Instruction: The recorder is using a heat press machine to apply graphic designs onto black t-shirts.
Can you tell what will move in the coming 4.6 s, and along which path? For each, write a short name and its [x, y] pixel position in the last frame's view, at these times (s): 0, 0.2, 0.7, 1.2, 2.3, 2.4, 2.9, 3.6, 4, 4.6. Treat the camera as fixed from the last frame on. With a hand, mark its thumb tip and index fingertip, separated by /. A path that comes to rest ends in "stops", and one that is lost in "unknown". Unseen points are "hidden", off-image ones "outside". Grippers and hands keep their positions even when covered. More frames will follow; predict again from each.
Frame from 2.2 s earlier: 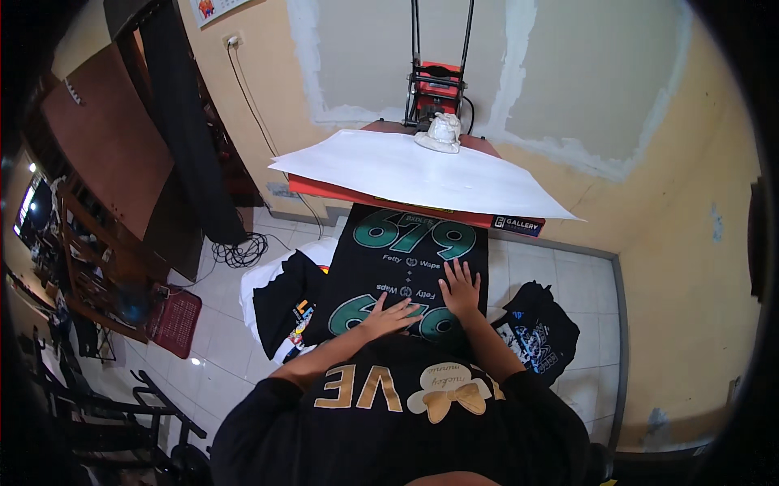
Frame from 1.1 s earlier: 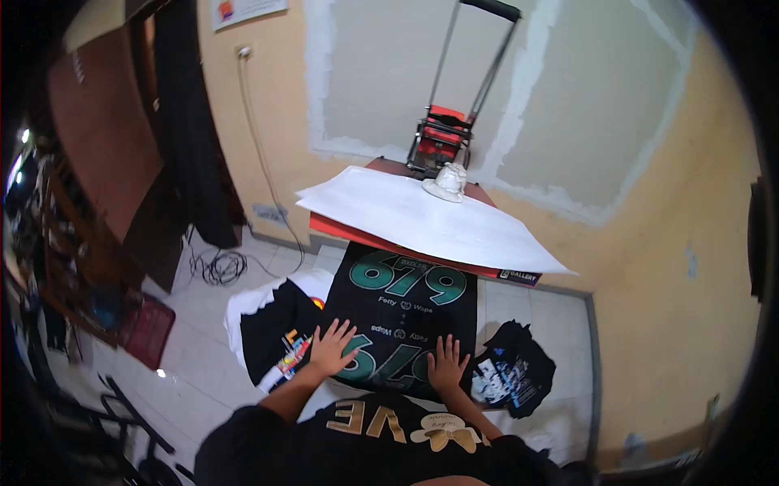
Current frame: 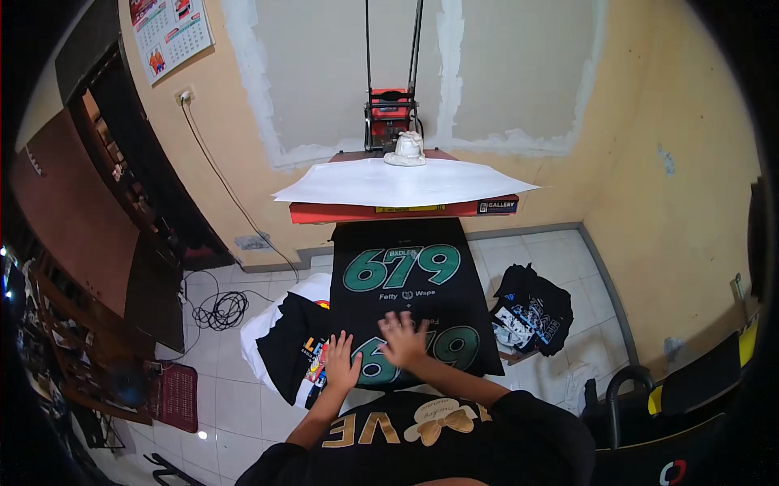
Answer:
left hand: [361, 357]/[351, 338] [361, 359]/[352, 341] [355, 358]/[329, 335] [318, 373]/[321, 372] [311, 350]/[317, 355] [309, 355]/[316, 361] [376, 340]/[364, 321] [358, 341]/[341, 319] [361, 344]/[338, 322] [339, 338]/[327, 328]
right hand: [381, 348]/[384, 323] [380, 366]/[370, 347] [475, 329]/[491, 309] [518, 351]/[517, 352] [514, 321]/[514, 322] [516, 321]/[517, 319] [379, 362]/[376, 340] [359, 363]/[358, 335] [466, 332]/[491, 312] [438, 327]/[460, 305]

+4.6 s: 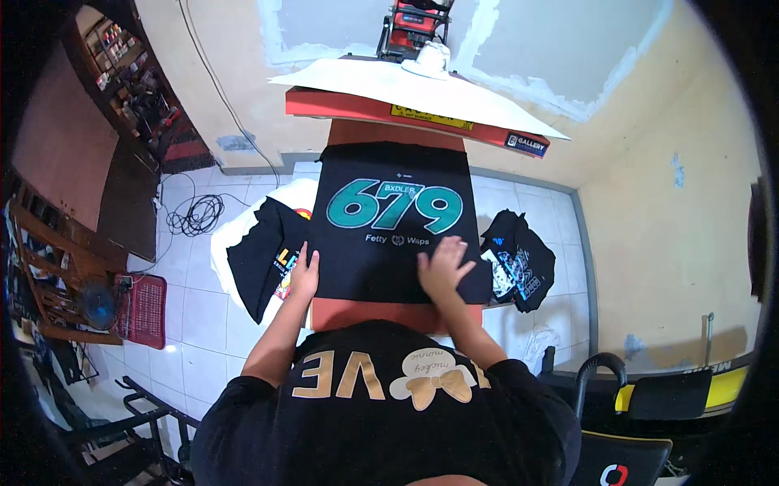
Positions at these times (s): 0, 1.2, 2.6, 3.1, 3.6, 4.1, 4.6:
black t-shirt fabric with green 679 print: [397, 226] [395, 224] [395, 185] [396, 197] [395, 195] [397, 202] [465, 203]
left hand: [316, 253]/[304, 241] [315, 244]/[305, 236] [315, 202]/[321, 196] [300, 271]/[302, 266] [301, 266]/[293, 269] [351, 245]/[342, 219] [353, 257]/[354, 234]
right hand: [423, 257]/[450, 239] [367, 229]/[377, 203] [460, 218]/[463, 213] [484, 277]/[476, 269] [475, 265]/[478, 259] [400, 250]/[404, 227] [482, 132]/[490, 112]

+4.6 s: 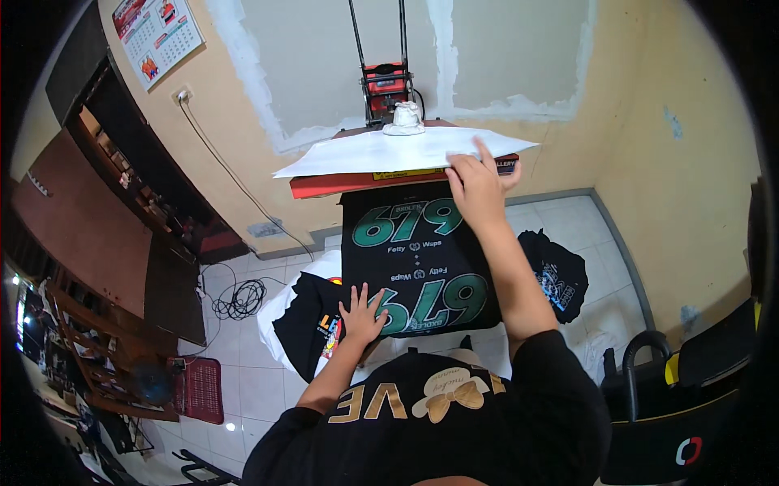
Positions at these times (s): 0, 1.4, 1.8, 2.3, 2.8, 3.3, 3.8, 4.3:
white paper sheet: [405, 151] [402, 262] [415, 267] [412, 259] [413, 260] [404, 261] stops
left hand: [386, 313]/[382, 292] [388, 317]/[365, 294] [377, 315]/[365, 297] [370, 308]/[363, 290] [366, 304]/[361, 288] [358, 298]/[353, 278] [353, 290]/[347, 266] [355, 282]/[349, 258]
right hand: [456, 173]/[455, 153] [414, 284]/[404, 272] [462, 319]/[469, 297] [462, 321]/[467, 289] [465, 314]/[470, 281] [459, 298]/[462, 264] [453, 289]/[458, 255] [473, 251]/[475, 233]

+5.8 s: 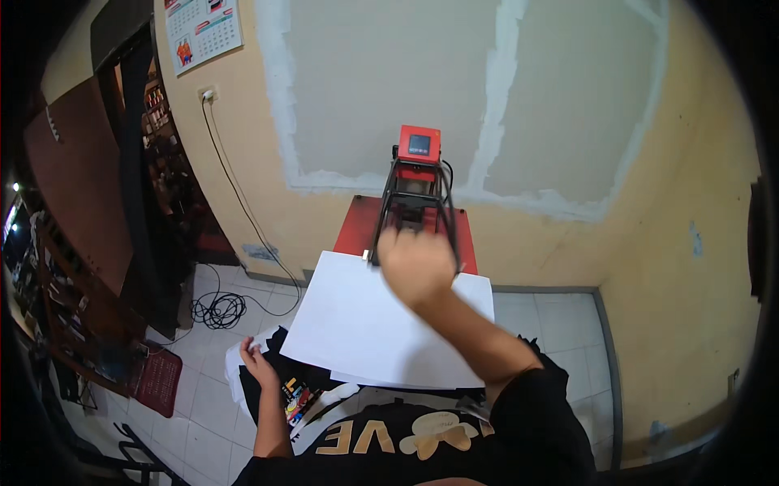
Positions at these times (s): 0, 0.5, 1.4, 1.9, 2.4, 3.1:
red heat press lid with black lever handle: [402, 286] [408, 299] [410, 295] [409, 296] [408, 300] [420, 296]
left hand: [260, 348]/[252, 339] [388, 306]/[394, 291] [428, 323]/[429, 298] [424, 320]/[429, 292] [409, 346]/[400, 332] [413, 324]/[406, 327]
right hand: [399, 238]/[401, 240] [383, 317]/[387, 321] [379, 324]/[378, 309] [375, 328]/[378, 312] [456, 385]/[450, 372] [471, 370]/[457, 365]

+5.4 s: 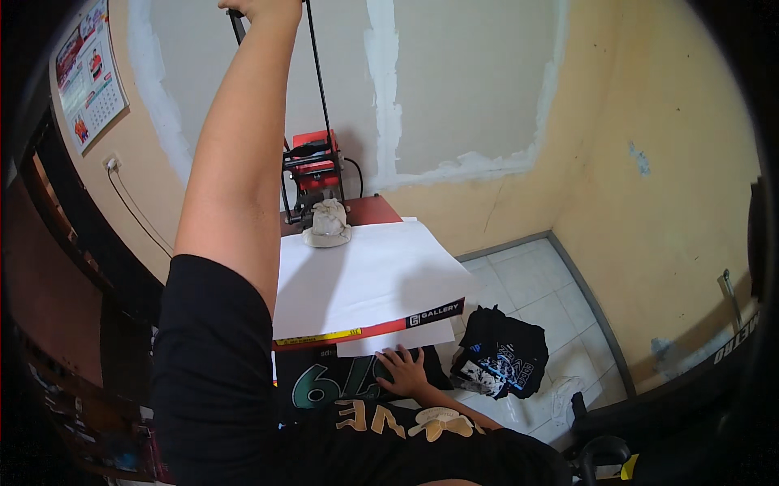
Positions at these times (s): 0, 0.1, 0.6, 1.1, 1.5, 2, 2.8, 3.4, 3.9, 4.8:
white paper sheet: [396, 340] [396, 340] [396, 340] [340, 351] [346, 349] [347, 347] [352, 380] stops
red heat press lid with black lever handle: [341, 261] [342, 260] [316, 261] stops
sliding heat press platen with red-brown pad: hidden hidden hidden hidden hidden [355, 348] [359, 374] [332, 290] stops
white cloth wad: [327, 225] [327, 225] [327, 225] [327, 225] [327, 225] [327, 225] [327, 225] [327, 225] [336, 215] [365, 424]
left hand: outside [290, 4]/outside [399, 257]/[414, 244] [301, 368]/[279, 352] [304, 365]/[275, 356] [303, 374]/[281, 377] [310, 430]/[278, 428] [324, 437]/[294, 432] [324, 435]/[295, 427] [312, 433]/[282, 432]
right hand: [379, 380]/[379, 355] [380, 379]/[379, 353] [380, 378]/[379, 355] [352, 411]/[334, 397] [373, 389]/[366, 369] [416, 364]/[433, 353] [442, 384]/[461, 358] [347, 202]/[349, 177] [337, 219]/[338, 185] [374, 441]/[362, 423]

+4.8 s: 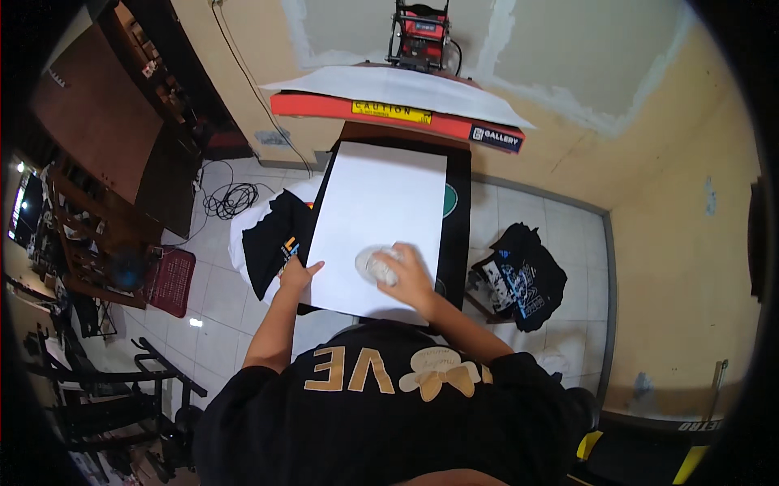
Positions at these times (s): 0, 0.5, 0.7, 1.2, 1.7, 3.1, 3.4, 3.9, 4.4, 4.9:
white cloth wad: [379, 266] [378, 271] [378, 271] [394, 279] [342, 279] [418, 234] [402, 249] [437, 215] [363, 273] [412, 244]
left hand: [323, 266]/[295, 259] [324, 264]/[292, 258] [322, 266]/[293, 259] [324, 266]/[293, 259] [323, 267]/[296, 259] [343, 287]/[335, 270] [344, 289]/[336, 270] [347, 294]/[345, 269] unknown
right hand: [380, 284]/[379, 257] [380, 278]/[386, 250] [383, 289]/[384, 263] [394, 288]/[399, 265] [343, 293]/[343, 267] [416, 249]/[427, 225] [400, 264]/[411, 243] [430, 226]/[439, 210] [361, 275]/[365, 266] [409, 246]/[414, 240]

